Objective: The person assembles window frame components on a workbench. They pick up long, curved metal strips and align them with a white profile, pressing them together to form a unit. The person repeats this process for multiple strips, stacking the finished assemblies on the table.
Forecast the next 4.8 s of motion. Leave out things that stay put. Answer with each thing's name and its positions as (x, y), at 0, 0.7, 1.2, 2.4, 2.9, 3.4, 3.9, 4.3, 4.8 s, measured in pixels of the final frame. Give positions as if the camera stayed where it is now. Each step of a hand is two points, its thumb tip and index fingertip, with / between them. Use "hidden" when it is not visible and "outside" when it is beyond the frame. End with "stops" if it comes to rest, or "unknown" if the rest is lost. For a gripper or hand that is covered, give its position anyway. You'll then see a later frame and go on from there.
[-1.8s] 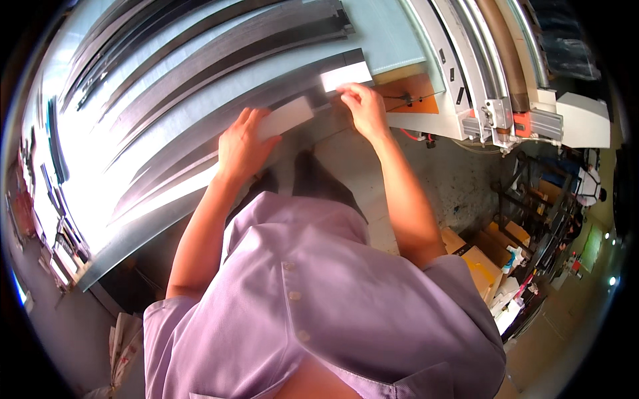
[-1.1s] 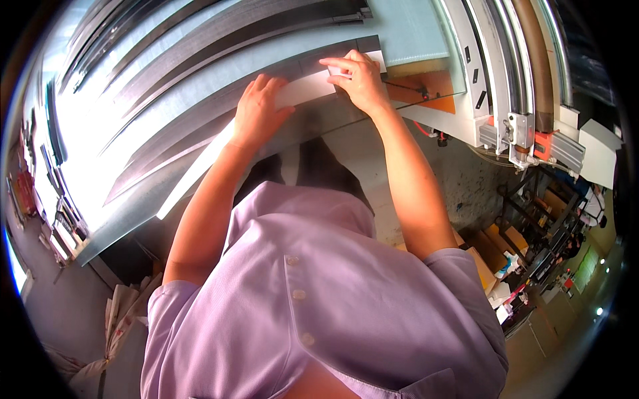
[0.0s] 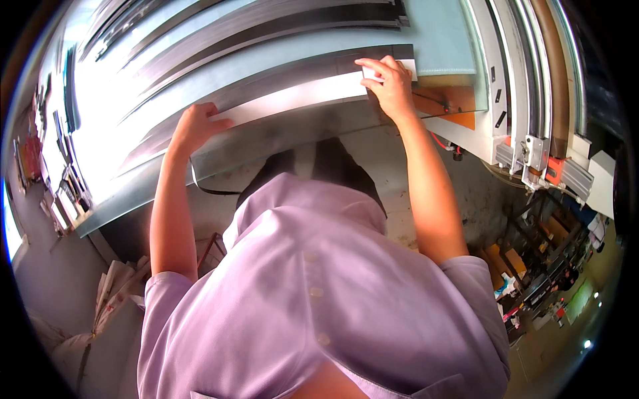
long white strip: (240, 114) (243, 107) (246, 107) (205, 126) (206, 126) (207, 126) (204, 127) (187, 137) (215, 124)
left hand: (230, 120)/(215, 122) (217, 113)/(203, 121) (220, 114)/(206, 120) (147, 154)/(142, 160) (149, 154)/(143, 160) (149, 155)/(143, 161) (142, 158)/(129, 161) (150, 166)/(140, 157) (156, 161)/(137, 162)
right hand: (361, 82)/(358, 65) (367, 84)/(363, 63) (368, 83)/(364, 63) (300, 102)/(314, 95) (303, 101)/(316, 96) (303, 101)/(317, 96) (306, 101)/(319, 95) (262, 122)/(255, 104) (312, 122)/(323, 82)

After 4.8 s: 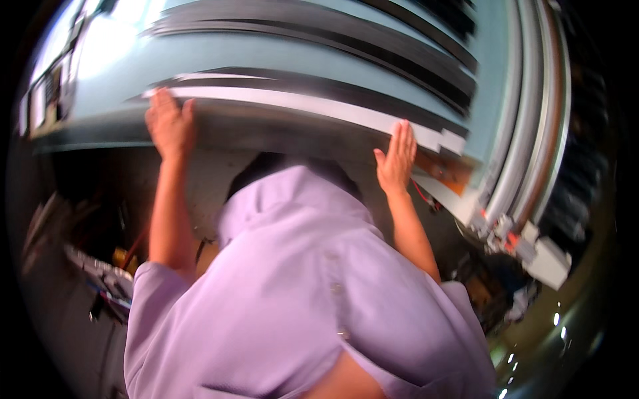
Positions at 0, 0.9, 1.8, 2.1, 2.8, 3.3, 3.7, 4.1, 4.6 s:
long white strip: (295, 102) (333, 110) (375, 115) (374, 108) (351, 101) (346, 103) (349, 98) (358, 101) (341, 100)
dark tapered strip with white end patch: (300, 84) (300, 84) (343, 79) (345, 75) (327, 74) (327, 77) (329, 72) (341, 76) (327, 80)
left hand: (189, 100)/(163, 88) (239, 57)/(220, 33) (287, 100)/(303, 60) (287, 95)/(306, 64) (291, 98)/(315, 67) (292, 101)/(316, 73) (296, 100)/(324, 67) stops
right hand: (373, 147)/(400, 123) (353, 93)/(388, 75) (445, 126)/(467, 139) (433, 117)/(453, 122) (382, 130)/(391, 89) (385, 130)/(394, 99) (387, 126)/(405, 90) (436, 123)/(443, 128) (403, 138)/(413, 101)

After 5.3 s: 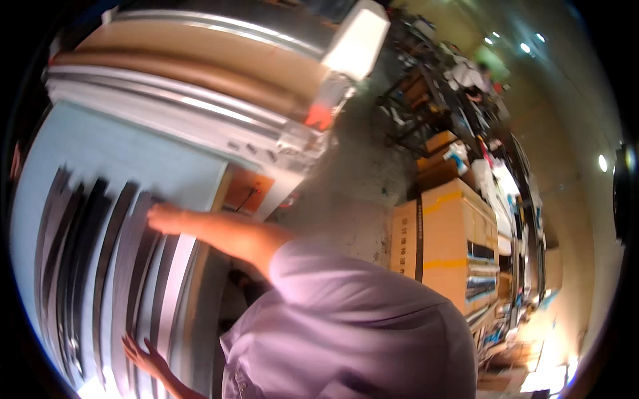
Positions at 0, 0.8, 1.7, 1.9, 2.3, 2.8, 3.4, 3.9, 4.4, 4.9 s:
wide gray tapered strip: (128, 277) (126, 266) (118, 281) (116, 278) (119, 277) (166, 323) (175, 336) stops
narrow gray strip: (102, 269) (102, 269) (102, 269) (102, 269) (102, 269) (102, 269) (102, 269) (102, 269) (102, 284) (99, 286)
left hand: (142, 341)/(127, 331) (134, 337)/(120, 327) (128, 334)/(116, 326) (125, 336)/(115, 327) (131, 335)/(114, 326) (148, 382)/(136, 368) (174, 382)/(152, 376) (119, 323)/(101, 316) (110, 307)/(96, 302) (110, 305)/(95, 301)
right hand: (162, 230)/(161, 225) (163, 216)/(164, 215) (115, 217)/(121, 208) (123, 202)/(120, 191) (142, 205)/(147, 207) (198, 242)/(204, 242) (201, 246)/(204, 241) (137, 194)/(133, 191) (135, 199)/(130, 194) (120, 187)/(120, 185)

